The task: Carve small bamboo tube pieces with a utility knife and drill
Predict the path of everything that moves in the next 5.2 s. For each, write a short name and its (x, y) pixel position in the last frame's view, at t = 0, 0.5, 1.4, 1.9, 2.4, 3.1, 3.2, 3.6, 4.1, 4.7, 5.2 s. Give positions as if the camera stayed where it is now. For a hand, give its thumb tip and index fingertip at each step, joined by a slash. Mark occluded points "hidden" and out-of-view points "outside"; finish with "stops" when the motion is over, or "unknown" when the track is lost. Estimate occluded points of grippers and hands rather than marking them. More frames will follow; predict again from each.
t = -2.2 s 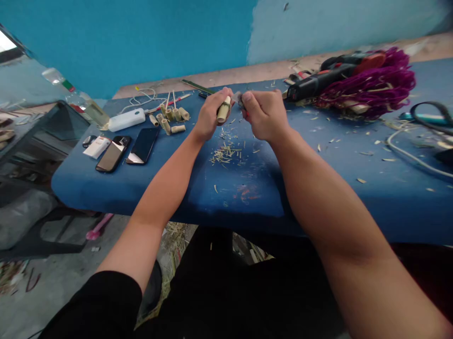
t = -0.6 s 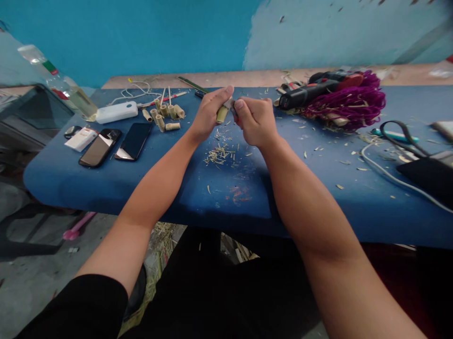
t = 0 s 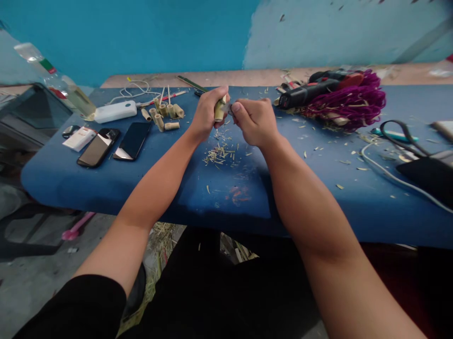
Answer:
short green bamboo tube: (220, 110) (218, 109) (215, 107) (220, 112) (219, 87) (229, 91) stops
red utility knife: (232, 111) (230, 114) (220, 131) (228, 117) (258, 80) (239, 98) (243, 94) (239, 99) (243, 93) (237, 102) (237, 102)
left hand: (220, 67)/(223, 106) (220, 70)/(221, 109) (221, 70)/(219, 107) (230, 82)/(223, 111) (214, 78)/(220, 74) (228, 95)/(233, 87) (229, 95)/(234, 88) (230, 95)/(234, 85) (231, 96)/(234, 89) (227, 93)/(232, 92) (233, 95)/(234, 94)
right hand: (230, 102)/(230, 124) (228, 106)/(233, 125) (219, 122)/(235, 134) (223, 114)/(233, 130) (255, 80)/(242, 91) (239, 96)/(239, 106) (241, 96)/(241, 106) (241, 98)/(242, 110) (241, 96)/(240, 109) (240, 99)/(242, 110) (238, 100)/(240, 109)

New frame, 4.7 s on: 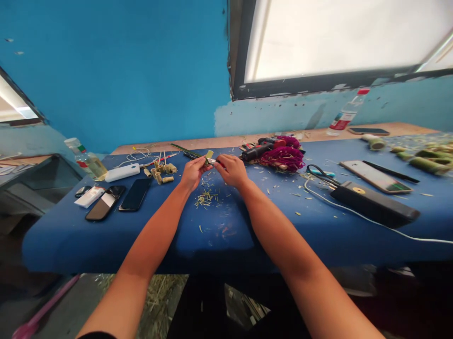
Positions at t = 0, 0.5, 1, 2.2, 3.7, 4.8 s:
red utility knife: (214, 162) (214, 162) (216, 159) (226, 153) (227, 154) (213, 163)
right hand: (216, 161)/(219, 166) (215, 160)/(218, 165) (214, 162)/(218, 167) (226, 151)/(225, 156) (221, 155)/(222, 156) (213, 164)/(214, 169)

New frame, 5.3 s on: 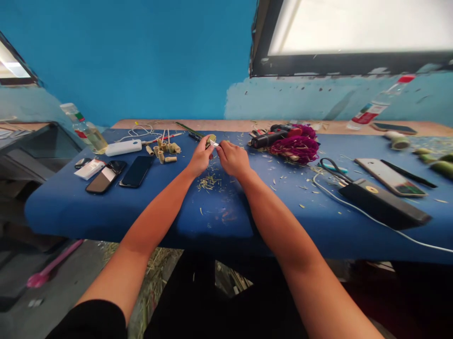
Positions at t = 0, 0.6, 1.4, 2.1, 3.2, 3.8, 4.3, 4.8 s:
short green bamboo tube: (211, 140) (209, 137) (211, 138) hidden (214, 135) (211, 142) (226, 159) (230, 169)
red utility knife: (217, 146) (216, 143) (218, 142) (216, 142) (231, 147) (236, 138) (246, 157) (245, 166)
right hand: (218, 147)/(218, 152) (216, 145)/(217, 150) (217, 144)/(216, 150) (216, 144)/(215, 150) (217, 138)/(219, 146) (233, 136)/(229, 139) (244, 156)/(250, 162) (241, 165)/(241, 168)

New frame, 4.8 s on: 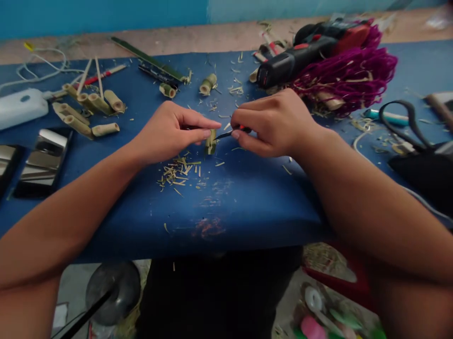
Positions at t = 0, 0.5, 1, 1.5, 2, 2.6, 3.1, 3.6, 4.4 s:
short green bamboo tube: (210, 141) (211, 146) (210, 148) (213, 149) (215, 151) (215, 152) (223, 157) stops
red utility knife: (237, 131) (229, 134) (225, 136) (228, 143) (229, 145) (236, 148) (243, 150) (240, 152) (232, 147)
left hand: (212, 134)/(218, 130) (213, 137)/(220, 134) (214, 137)/(215, 139) (214, 140)/(219, 143) (217, 142)/(219, 146) (218, 146)/(223, 149) (227, 147)/(229, 147) (230, 148)/(228, 149) (221, 155)/(226, 159)
right hand: (231, 131)/(231, 133) (229, 135)/(235, 139) (224, 138)/(238, 143) (224, 143)/(247, 143) (229, 143)/(251, 144) unknown

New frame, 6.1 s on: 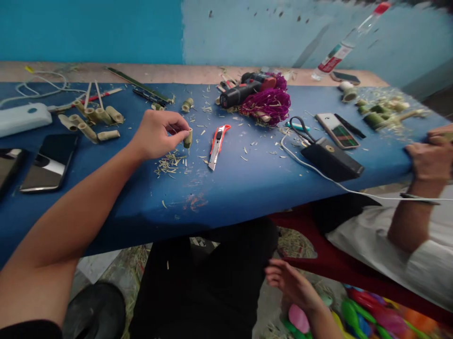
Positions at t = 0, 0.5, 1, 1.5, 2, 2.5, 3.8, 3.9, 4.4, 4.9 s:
short green bamboo tube: (188, 138) (182, 132) (190, 142) (177, 132) (163, 106) (161, 97) (178, 107) (179, 103) (171, 95) (173, 95)
red utility knife: (218, 146) (218, 146) (218, 146) (212, 148) (204, 87) (189, 91) (203, 101) (203, 100) (186, 106) (191, 97)
left hand: (191, 134)/(190, 134) (186, 128)/(184, 129) (188, 137)/(189, 137) (175, 128)/(179, 128) (161, 100)/(156, 100) (153, 86)/(147, 94) (173, 96)/(176, 108) (178, 104)/(180, 110) (169, 97)/(172, 109) (172, 100)/(165, 110)

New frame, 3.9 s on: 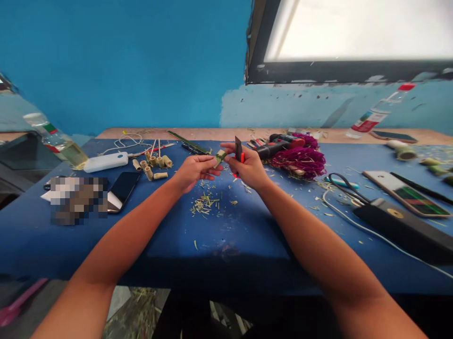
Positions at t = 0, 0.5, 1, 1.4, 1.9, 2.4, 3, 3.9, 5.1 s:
short green bamboo tube: (219, 157) (214, 151) (216, 152) (211, 153) (219, 153) (217, 155) (220, 157) (217, 155) (214, 156)
red utility knife: (239, 156) (224, 159) (228, 152) (230, 156) (224, 161) (227, 158) (237, 159) (250, 152) (235, 153)
left hand: (219, 158)/(219, 162) (213, 152)/(214, 161) (215, 155)/(208, 162) (209, 155)/(211, 156) (216, 157)/(219, 163) (210, 156)/(208, 167) (220, 167)/(218, 165) (219, 159)/(224, 161) (213, 157)/(213, 167)
right hand: (224, 157)/(221, 148) (222, 161)/(227, 167) (234, 149)/(239, 155) (228, 155)/(230, 162) (220, 163)/(225, 169) (229, 156)/(235, 160) (222, 161)/(222, 149) (234, 151)/(235, 152) (236, 151)/(238, 163)

